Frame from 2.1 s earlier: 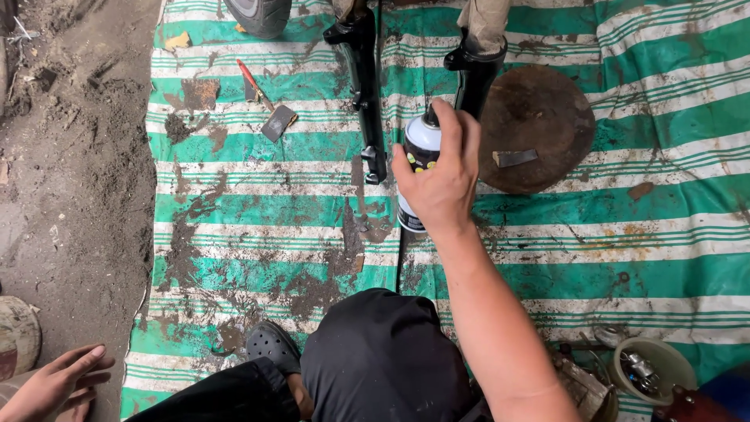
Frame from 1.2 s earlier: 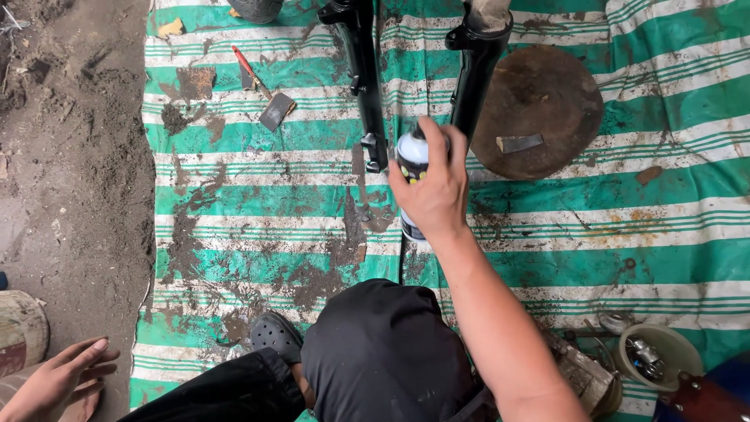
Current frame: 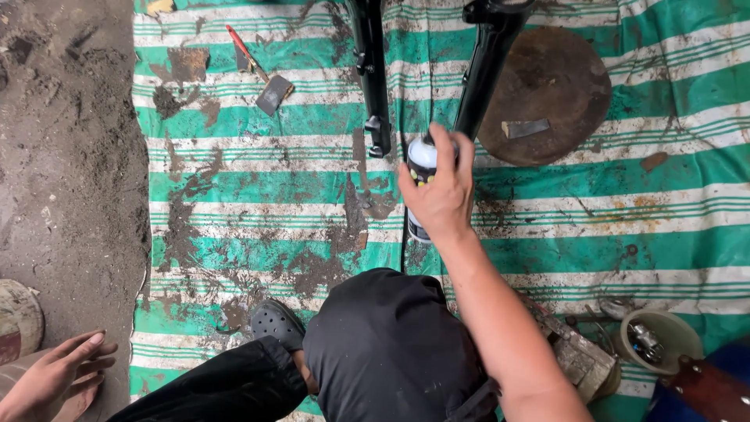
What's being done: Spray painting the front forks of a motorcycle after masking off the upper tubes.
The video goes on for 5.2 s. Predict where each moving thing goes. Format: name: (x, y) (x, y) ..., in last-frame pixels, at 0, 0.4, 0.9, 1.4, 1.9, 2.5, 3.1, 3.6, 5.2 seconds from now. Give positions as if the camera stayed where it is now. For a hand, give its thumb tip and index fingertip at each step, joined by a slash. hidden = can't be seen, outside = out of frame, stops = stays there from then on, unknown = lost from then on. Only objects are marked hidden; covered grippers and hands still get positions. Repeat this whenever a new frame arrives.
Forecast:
white and black spray paint can: (422, 185) (421, 193) (421, 202) (417, 201) (417, 205) (413, 213) (401, 203) (409, 218) (426, 210)
left hand: (96, 334)/(101, 338) (90, 333)/(97, 336) (88, 334)/(95, 337) (87, 333)/(94, 336) (90, 333)/(98, 335) (93, 331)/(101, 333) (93, 333)/(102, 333) (87, 335)/(98, 333) (72, 345)/(84, 352)
right hand: (406, 163)/(433, 124) (403, 172)/(427, 133) (406, 184)/(429, 148) (402, 186)/(425, 150) (401, 192)/(422, 156) (395, 206)/(416, 164) (383, 194)/(398, 157) (394, 207)/(414, 172) (406, 194)/(433, 158)

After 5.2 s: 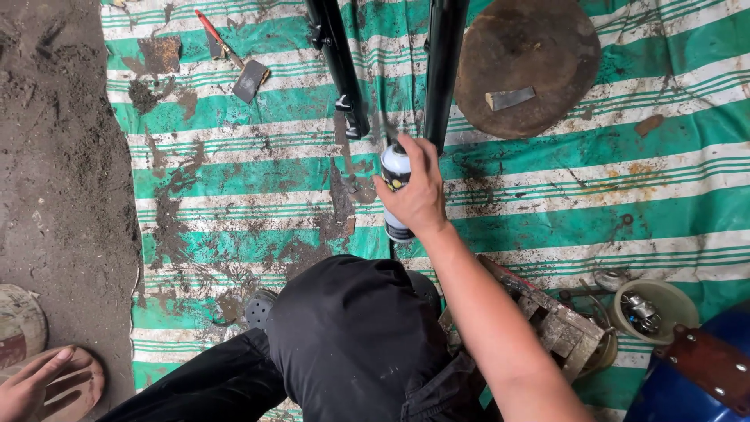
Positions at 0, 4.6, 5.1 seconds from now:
white and black spray paint can: (398, 190) (478, 217) (464, 219)
right hand: (378, 175)/(400, 135) (451, 205)/(462, 166) (442, 214)/(445, 184)

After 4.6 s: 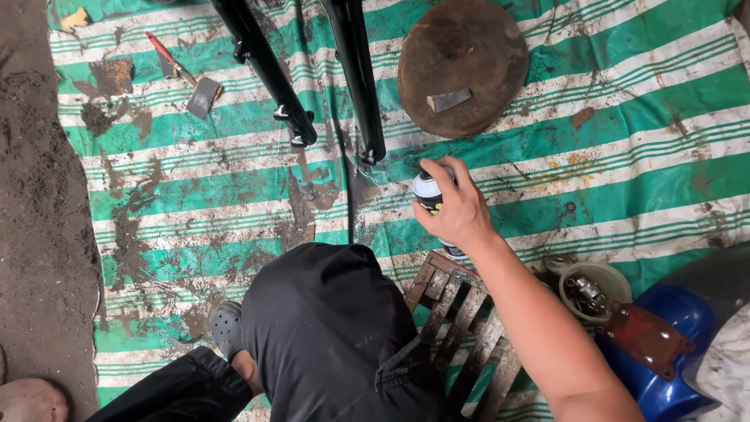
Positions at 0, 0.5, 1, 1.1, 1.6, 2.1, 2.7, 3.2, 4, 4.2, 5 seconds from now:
white and black spray paint can: (439, 209) (428, 212) (519, 244) (705, 250) outside (737, 175) (573, 100) (471, 49) (472, 44) (468, 53) (459, 57)
right hand: (416, 201)/(421, 163) (409, 210)/(407, 180) (504, 220)/(546, 169) outside outside unknown

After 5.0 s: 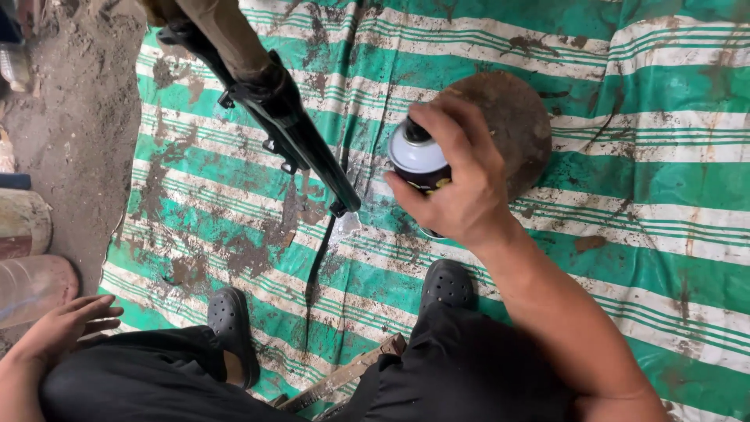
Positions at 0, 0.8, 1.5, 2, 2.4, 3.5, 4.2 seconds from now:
white and black spray paint can: (424, 166) (405, 208) (419, 204) (410, 197) (426, 212) (357, 66) (351, 66)
left hand: (104, 297)/(115, 300) (86, 287)/(93, 291) (90, 285)/(97, 291) (96, 284)/(104, 291) (101, 285)/(106, 291) (50, 299)/(53, 311) (48, 310)/(53, 321)
right hand: (391, 172)/(413, 114) (391, 224)/(393, 187) (400, 219)/(408, 180) (394, 216)/(401, 176) (410, 228)/(416, 190) (339, 88)/(347, 28) (337, 89)/(337, 32)

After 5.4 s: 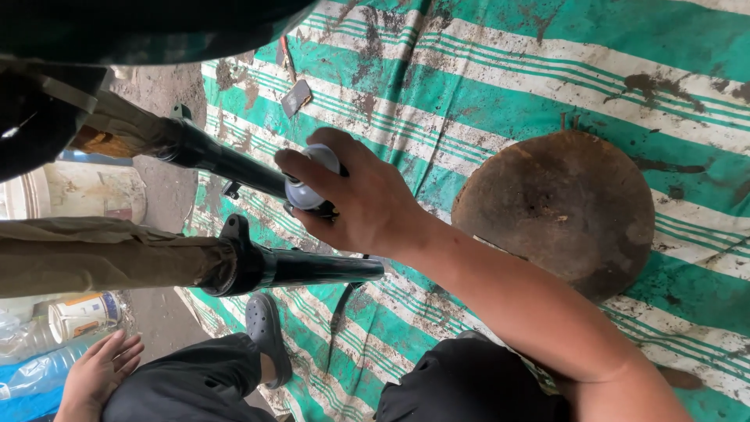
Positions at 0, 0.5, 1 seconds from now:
white and black spray paint can: (314, 184) (354, 193) (372, 209)
right hand: (301, 203)/(284, 161) (345, 208)/(332, 174) (366, 221)/(355, 193)

